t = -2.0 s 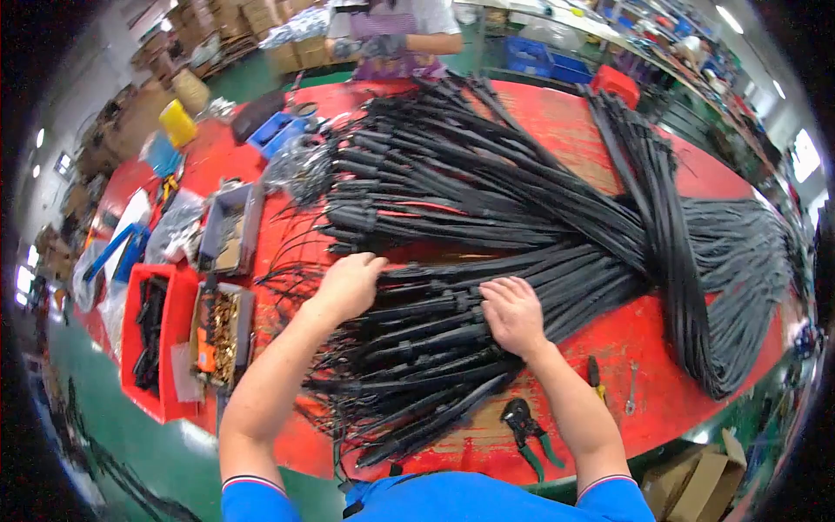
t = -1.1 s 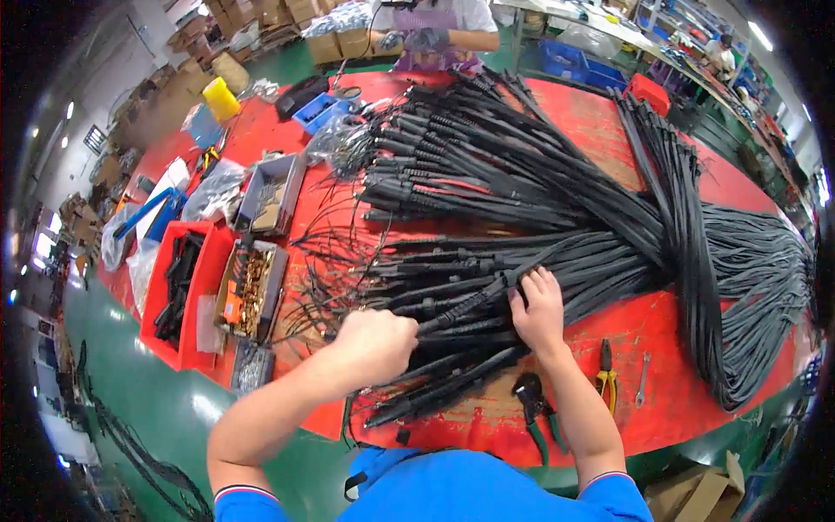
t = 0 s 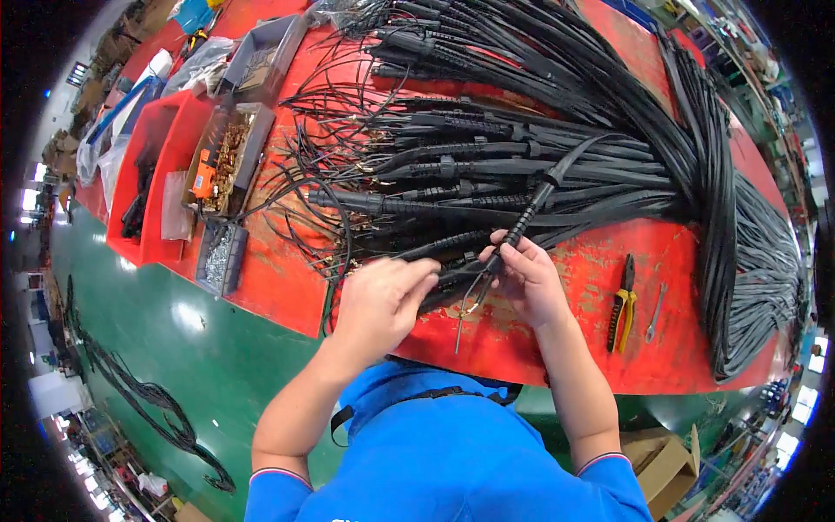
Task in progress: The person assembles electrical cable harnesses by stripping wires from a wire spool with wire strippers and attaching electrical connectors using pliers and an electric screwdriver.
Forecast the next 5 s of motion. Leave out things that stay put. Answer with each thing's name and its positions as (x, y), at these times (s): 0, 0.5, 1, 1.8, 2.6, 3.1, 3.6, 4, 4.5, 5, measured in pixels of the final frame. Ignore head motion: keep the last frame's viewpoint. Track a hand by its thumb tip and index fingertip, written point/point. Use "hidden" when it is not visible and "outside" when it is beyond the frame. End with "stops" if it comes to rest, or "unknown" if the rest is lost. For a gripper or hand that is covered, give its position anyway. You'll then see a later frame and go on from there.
black cable with ribbed sleeve: (521, 227) (518, 225) (519, 224) (516, 230) (514, 230) (515, 230) (519, 226) (521, 216) (525, 197) (531, 203)
green-handled cutting pliers: (550, 320) (550, 320) (550, 320) (550, 320) (554, 310) (555, 312) (525, 316) stops
left hand: (434, 282)/(436, 269) (439, 323)/(435, 313) (458, 319)/(467, 328) (455, 316)/(469, 322) (454, 325)/(467, 327) (456, 323)/(470, 329) (459, 322)/(472, 330) (457, 320)/(466, 338) (466, 314)/(479, 331) (470, 314)/(481, 332)
right hand: (509, 244)/(497, 237) (509, 241)/(497, 235) (509, 241)/(496, 235) (565, 337)/(596, 301) (559, 354)/(581, 307) (562, 354)/(582, 307) (510, 315)/(512, 296) (471, 298)/(458, 296) (473, 299)/(465, 303) (476, 305)/(478, 303)

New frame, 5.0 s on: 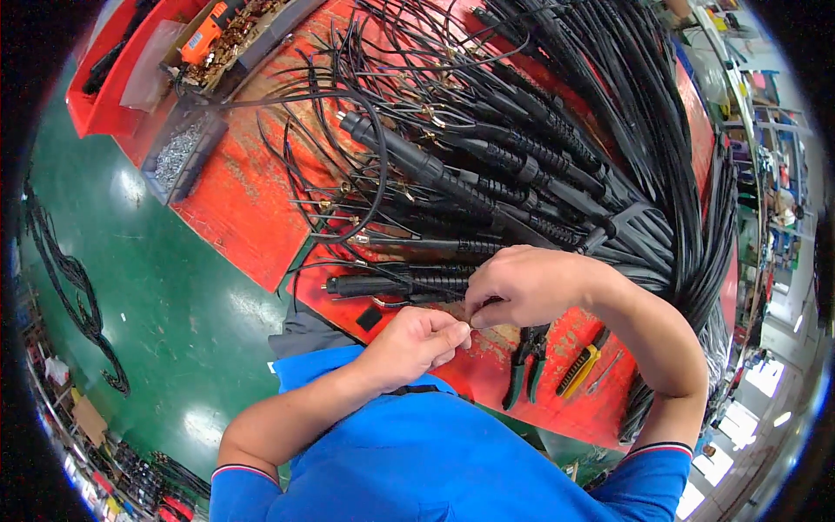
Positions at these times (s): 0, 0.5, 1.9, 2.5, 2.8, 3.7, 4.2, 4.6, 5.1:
black cable with ribbed sleeve: (582, 248) (578, 248) (583, 227) (585, 228) (585, 228) (574, 242) (564, 255) (547, 251) (555, 252)
left hand: (470, 329)/(472, 349) (468, 327)/(471, 349) (476, 333)/(484, 339) (476, 334)/(483, 343) (477, 336)/(483, 345) (479, 342)/(488, 353) (463, 341)/(472, 339) (455, 339)/(459, 340) (452, 335)/(460, 332)
right hand: (484, 325)/(480, 318) (482, 325)/(476, 317) (484, 308)/(479, 301) (480, 305)/(482, 303) (488, 310)/(483, 302) (504, 323)/(511, 314) (542, 340)/(560, 329) (506, 376)/(552, 351) (524, 381)/(535, 344)

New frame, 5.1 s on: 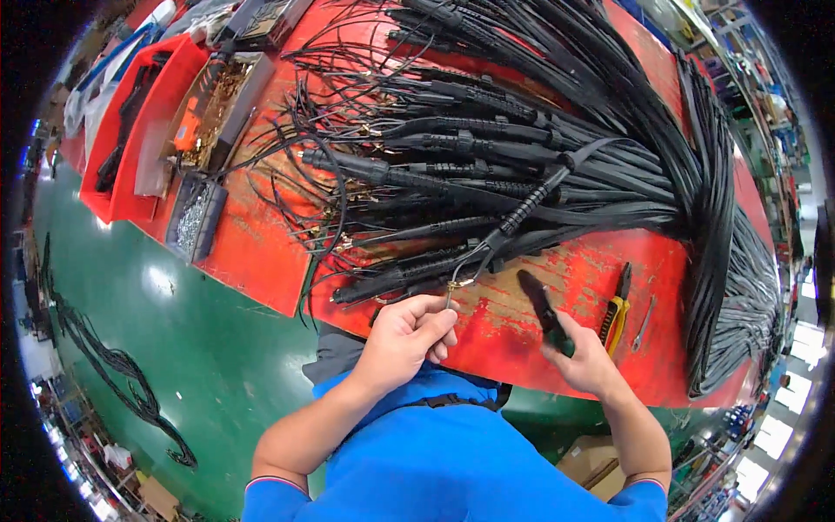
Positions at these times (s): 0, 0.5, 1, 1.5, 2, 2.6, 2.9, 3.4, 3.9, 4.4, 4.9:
green-handled cutting pliers: (548, 317) (501, 322) (486, 320) (485, 321) (484, 321) (484, 321) (483, 322) (483, 321) (485, 322) (485, 324) (480, 327)
left hand: (452, 314)/(462, 312) (456, 315)/(462, 319) (454, 318)/(456, 327) (453, 322)/(448, 333) (452, 324)/(448, 334) (451, 325)/(450, 331) (450, 324)/(447, 332) (452, 322)/(447, 336) (452, 323)/(449, 332) (449, 321)/(444, 331) (453, 330)/(449, 344)
right hand: (549, 349)/(550, 310) (536, 357)/(507, 307) (530, 354)/(502, 300) (531, 362)/(502, 301) (534, 363)/(501, 300) (532, 361)/(501, 299) (530, 364)/(500, 300) (530, 361)/(499, 300) (529, 360)/(505, 303) (522, 359)/(502, 306) (518, 360)/(505, 318)

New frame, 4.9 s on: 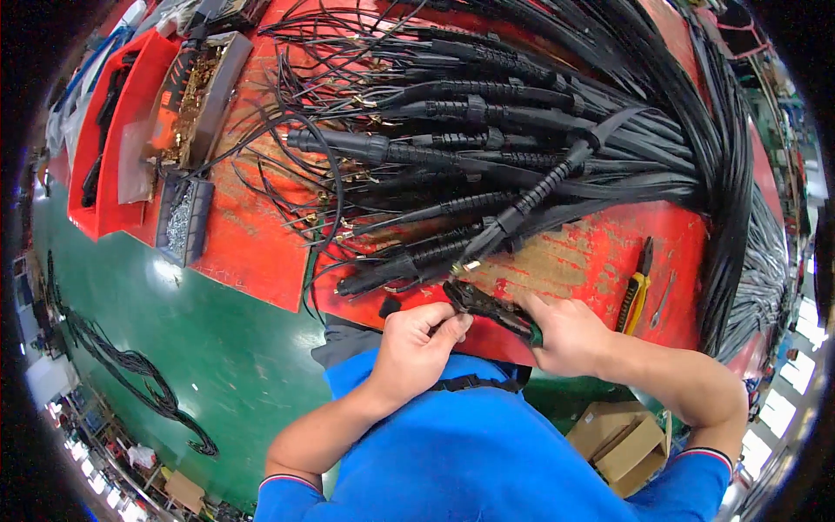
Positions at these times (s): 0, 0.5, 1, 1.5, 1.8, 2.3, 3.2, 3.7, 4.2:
black cable with ribbed sleeve: (538, 193) (538, 193) (538, 193) (538, 193) (538, 193) (538, 193) (553, 177) stops
green-handled cutting pliers: (497, 311) (535, 295) (550, 297) stops
left hand: (470, 320)/(466, 333) (417, 338)/(418, 333) (381, 303)/(384, 308) (175, 64)/(187, 62) (204, 99)/(204, 93) (217, 104)/(208, 102) (425, 299)/(428, 289) (441, 286)/(459, 282) (446, 277)/(462, 277)
right hand: (538, 346)/(523, 300) (561, 331)/(566, 280) (562, 294)/(577, 267) (539, 282)/(545, 263) (533, 285)/(535, 272) (527, 284)/(529, 272) (481, 262)/(472, 252) stops

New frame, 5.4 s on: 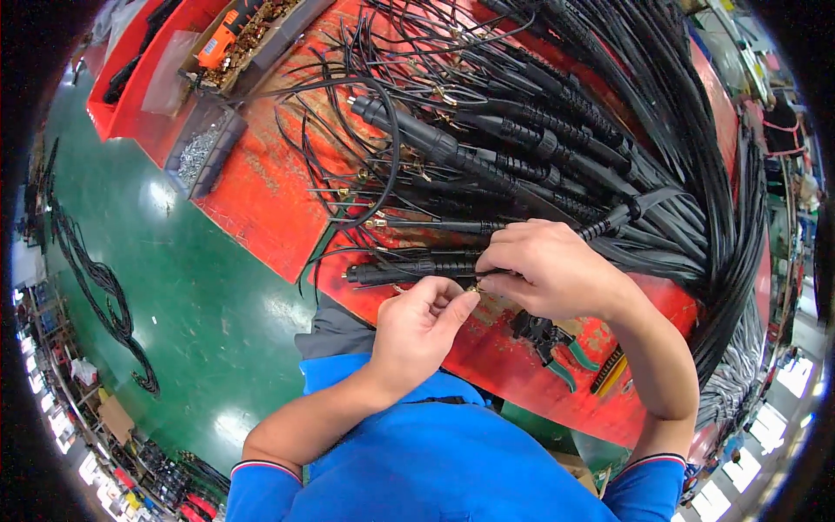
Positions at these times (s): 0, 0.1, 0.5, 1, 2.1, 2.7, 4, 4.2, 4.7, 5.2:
black cable with ribbed sleeve: (590, 232) (592, 233) (594, 232) (592, 234) (593, 233) (587, 237) (565, 236) (565, 236) (563, 235) (572, 235)
long silver wrench: hidden hidden hidden hidden hidden hidden hidden hidden (302, 55) (453, 301)
brass connector fitting: (472, 292) (475, 291) (469, 294) (478, 297) (477, 300) (480, 298) (467, 292) (467, 292) (466, 301) (474, 316)
left hand: (472, 299)/(468, 300) (477, 305)/(471, 309) (482, 305)/(473, 297) (486, 317)/(484, 312) (485, 309)/(478, 307) (492, 313)/(484, 309) (294, 53)/(291, 57) (304, 53)/(294, 55) (309, 90)/(331, 89) (433, 310)/(457, 294)
right hand: (498, 285)/(499, 274) (498, 286)/(498, 273) (498, 285)/(496, 270) (500, 291)/(496, 277) (501, 299)/(497, 281) (500, 295)/(499, 284) (549, 281)/(551, 270) (509, 320)/(508, 302) (484, 312)/(478, 285) (487, 329)/(485, 303)

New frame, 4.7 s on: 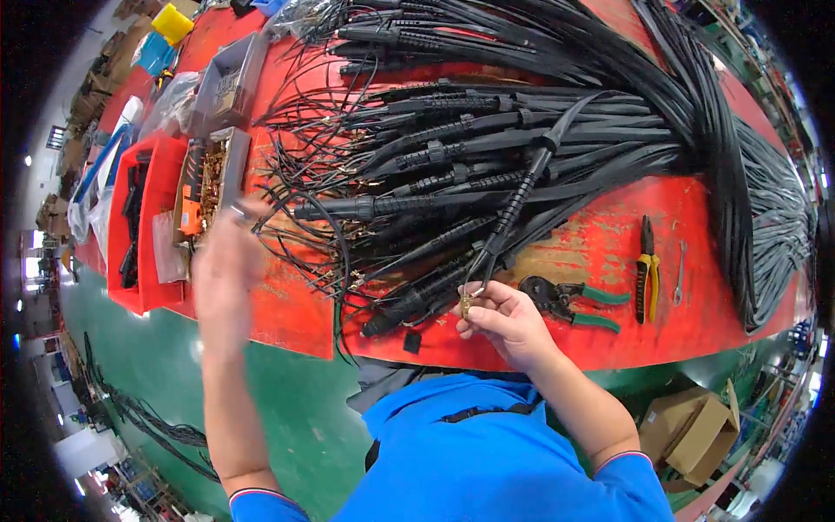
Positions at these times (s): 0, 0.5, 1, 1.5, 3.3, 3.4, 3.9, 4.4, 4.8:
small silver wrench: (680, 273) (680, 273) (680, 273) (680, 273) (516, 299) (514, 295) (512, 302) (529, 303) (510, 299)
long silver wrench: (237, 211) (444, 313) (443, 315) (418, 314) (410, 305) stops
brass connector fitting: (465, 308) (476, 316) (475, 323) (462, 319) (477, 311) stops
left hand: (253, 230)/(268, 220) (433, 328)/(443, 306) (450, 320)/(443, 314) (474, 334)/(447, 309) (480, 326)/(445, 312) (481, 327)/(445, 312) (488, 330)/(452, 313) stops
right hand: (478, 308)/(465, 290) (487, 320)/(478, 301) (488, 324)/(476, 302) (479, 322)/(464, 297) (561, 317)/(551, 295) (558, 316)/(545, 293) (534, 317)/(527, 304) (550, 319)/(540, 302) (553, 316)/(548, 300)

